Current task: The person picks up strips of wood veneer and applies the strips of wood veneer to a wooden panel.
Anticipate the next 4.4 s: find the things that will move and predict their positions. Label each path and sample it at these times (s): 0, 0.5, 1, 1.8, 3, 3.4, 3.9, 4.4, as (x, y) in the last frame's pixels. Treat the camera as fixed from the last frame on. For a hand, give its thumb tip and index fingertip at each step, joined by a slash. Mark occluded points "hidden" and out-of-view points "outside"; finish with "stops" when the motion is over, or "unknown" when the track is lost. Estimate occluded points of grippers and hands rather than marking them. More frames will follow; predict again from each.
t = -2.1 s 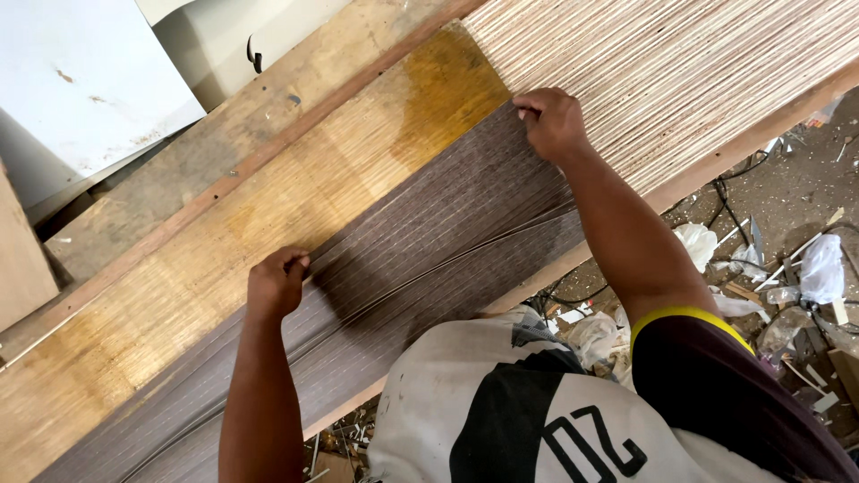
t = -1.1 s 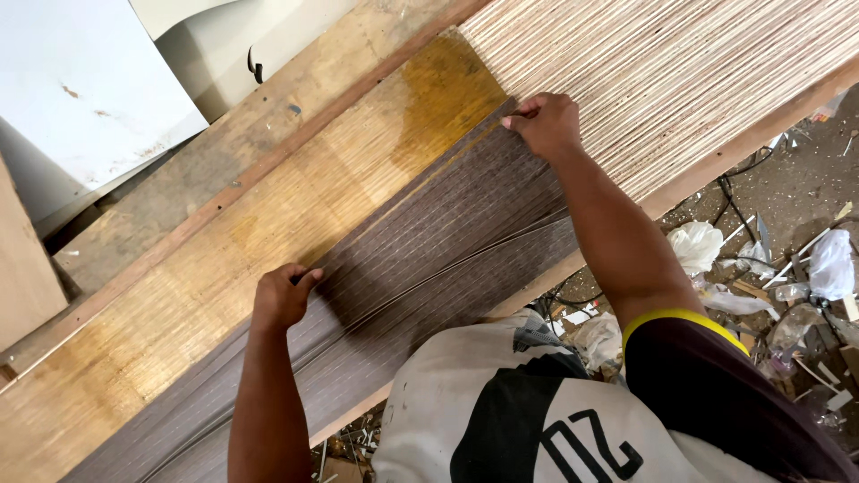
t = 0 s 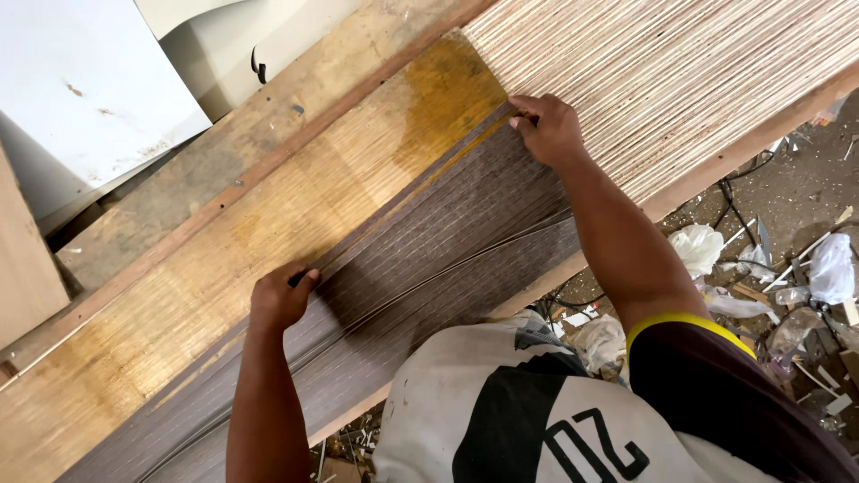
thin dark wood veneer strip: (322, 260) (318, 255) (317, 256) (317, 263) (245, 328) (256, 324) (189, 382) (162, 405)
left hand: (319, 274)/(312, 278) (313, 270)/(307, 272) (311, 266)/(302, 284) (318, 273)/(312, 274) (327, 276)/(303, 267) (260, 339)/(258, 349) (270, 347)/(234, 359) (233, 387)/(207, 378)
right hand: (515, 121)/(511, 101) (516, 118)/(514, 100) (518, 120)/(506, 97) (514, 119)/(511, 112) (479, 187)/(466, 155) (479, 224)/(461, 189) (464, 229)/(460, 185) (308, 357)/(303, 336)

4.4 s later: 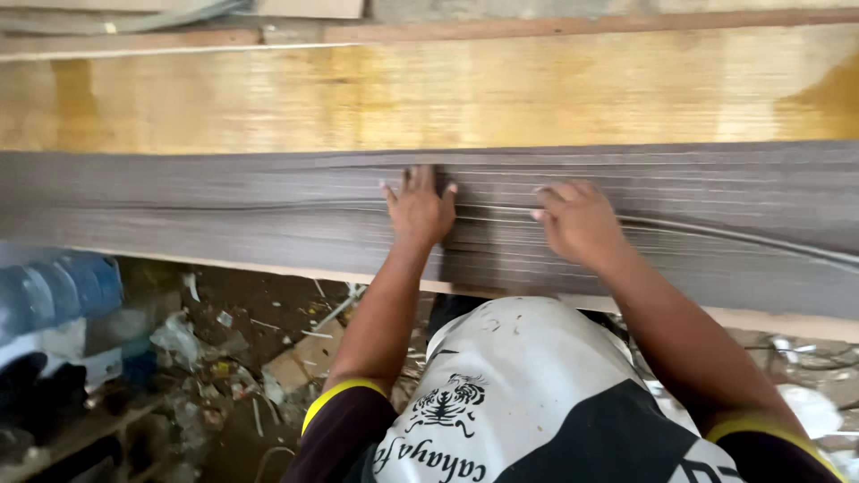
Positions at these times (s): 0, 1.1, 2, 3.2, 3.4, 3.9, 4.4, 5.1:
thin dark wood veneer strip: (389, 156) (317, 164) (311, 146) (312, 146) (310, 142) (303, 144) (306, 139) (308, 136)
left hand: (456, 188)/(429, 165) (315, 168)/(308, 160) (305, 153)/(304, 148) (309, 162)/(305, 146) (309, 156)/(303, 143) (304, 163)/(294, 142) (304, 157)/(299, 145) (306, 144)/(310, 140)
right hand: (539, 213)/(539, 194) (374, 203)/(389, 185) (346, 196)/(361, 171) (344, 193)/(358, 169) (343, 193)/(358, 168) (345, 188)/(360, 167) (367, 175)/(376, 156) (361, 178)/(370, 154)

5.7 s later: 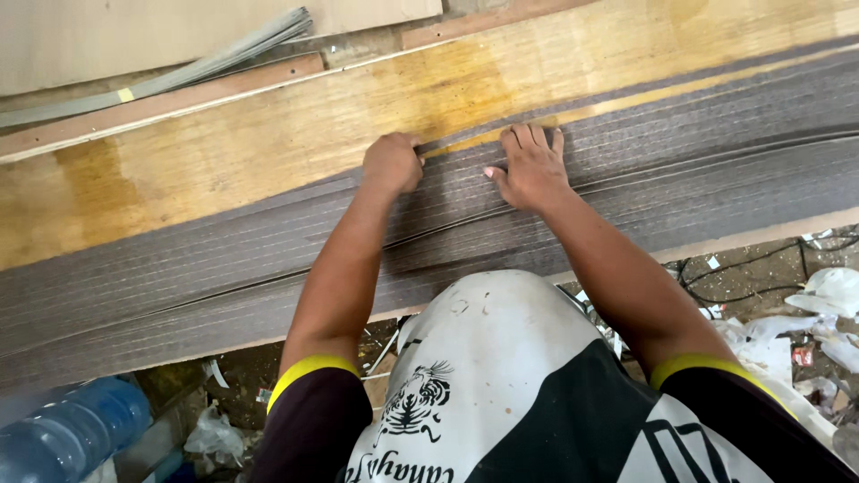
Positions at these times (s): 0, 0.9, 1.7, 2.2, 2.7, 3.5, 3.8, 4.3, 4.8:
thin dark wood veneer strip: (438, 144) (442, 148) (457, 148) (481, 142) (441, 154) stops
left hand: (422, 158)/(417, 155) (420, 156)/(421, 146) (418, 161)/(421, 154) (469, 173)/(466, 146) (525, 163)/(509, 140) (685, 134)/(655, 99) (690, 137)/(664, 102) (693, 136)/(661, 99) (697, 131)/(666, 93)
right hand: (491, 171)/(503, 138) (511, 155)/(507, 137) (503, 166)/(497, 148) (503, 166)/(503, 135) (739, 92)/(759, 58) outside outside outside outside

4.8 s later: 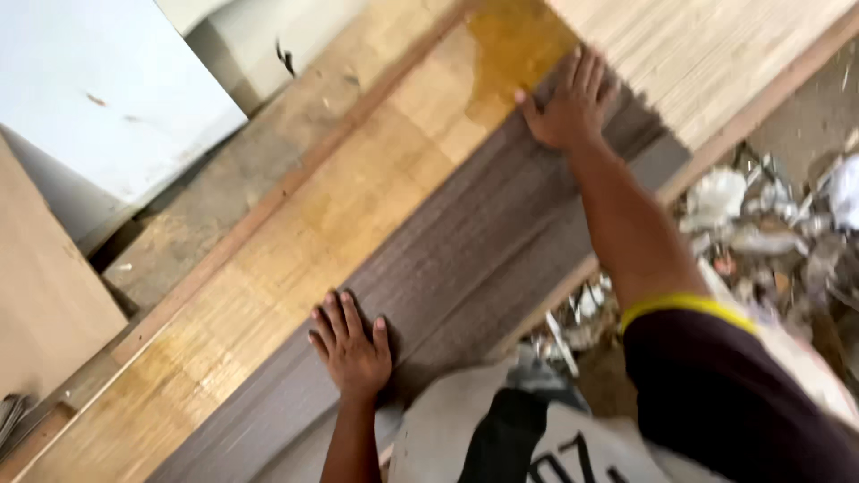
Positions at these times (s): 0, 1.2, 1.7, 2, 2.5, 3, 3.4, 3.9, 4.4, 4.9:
thin dark wood veneer strip: (365, 266) (365, 266) (365, 266) (365, 266) outside outside outside outside outside outside
left hand: (379, 325)/(342, 299) (305, 394)/(268, 386) (236, 480)/(197, 465) outside outside outside outside outside outside outside
right hand: (514, 95)/(572, 51) (415, 244)/(421, 200) (250, 481)/(247, 416) (245, 479)/(250, 407) outside outside outside outside outside outside

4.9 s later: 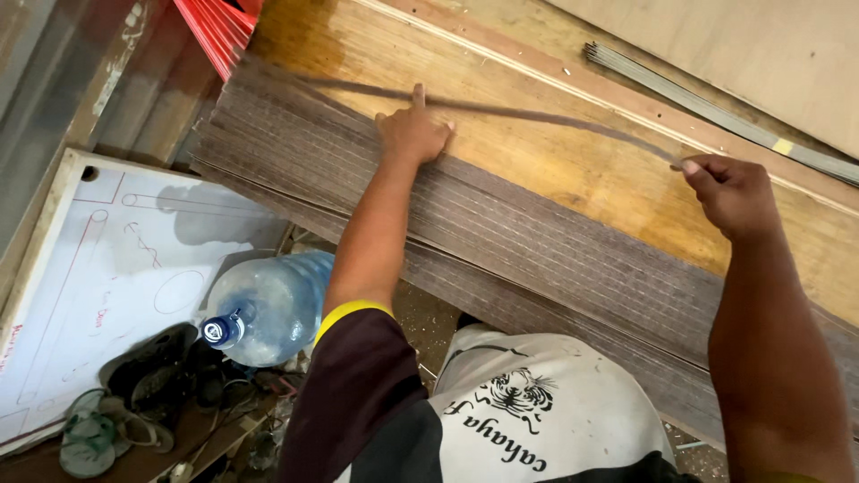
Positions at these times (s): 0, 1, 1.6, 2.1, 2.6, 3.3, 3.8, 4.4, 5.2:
thin dark wood veneer strip: (644, 145) (668, 243) (710, 254) (751, 271) (756, 284) (686, 259) (662, 238) (662, 238) (448, 145)
left hand: (453, 124)/(423, 86) (391, 75)/(369, 54) (340, 49)/(343, 42) (468, 122)/(438, 115) (600, 223)/(602, 208) (594, 238)/(601, 215) (595, 233)/(601, 210) (589, 245)/(594, 214) (246, 57)/(240, 69)
right hand: (688, 165)/(681, 169) (684, 272)/(701, 262) (737, 292)/(780, 282) (812, 320)/(824, 314) (832, 339)/(847, 322) (691, 279)/(703, 270) (671, 274)/(696, 254) (627, 271)/(673, 242) (436, 188)/(474, 161)

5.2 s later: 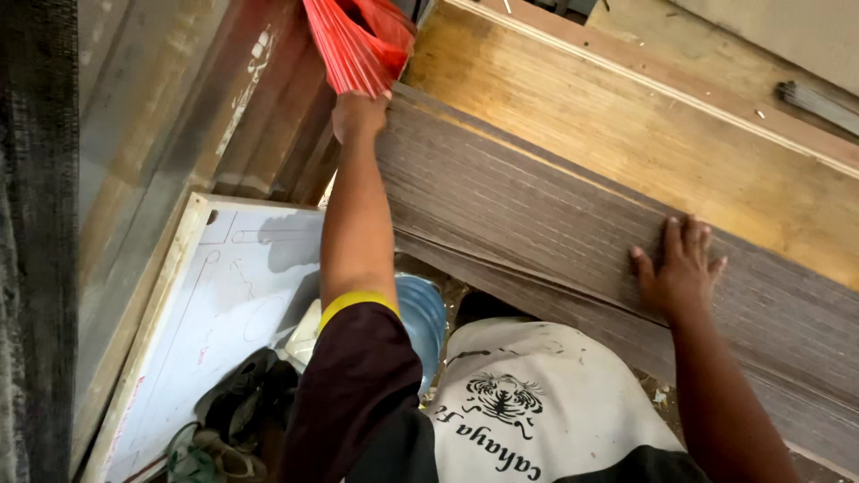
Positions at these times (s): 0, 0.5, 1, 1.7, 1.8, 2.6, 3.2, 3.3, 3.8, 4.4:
thin dark wood veneer strip: (644, 200) (644, 195) (646, 201) (647, 198) (646, 199) (640, 198) (642, 194) (639, 195) (626, 186) (620, 182)
left hand: (387, 91)/(374, 102) (401, 100)/(395, 101) (393, 96)/(394, 93) (391, 96)/(392, 90) (393, 99)/(393, 92) (398, 101)/(393, 99) (396, 105)/(390, 107) (396, 104)/(390, 106) (411, 94)/(390, 94) (408, 88)/(395, 80)
right hand: (635, 248)/(672, 217) (581, 244)/(605, 204) (578, 243)/(605, 205) (577, 242)/(601, 203) (579, 243)/(599, 206) (576, 238)/(599, 202) (556, 240)/(576, 202) (555, 238)/(573, 198) (492, 189)/(505, 144) (488, 191)/(499, 151)

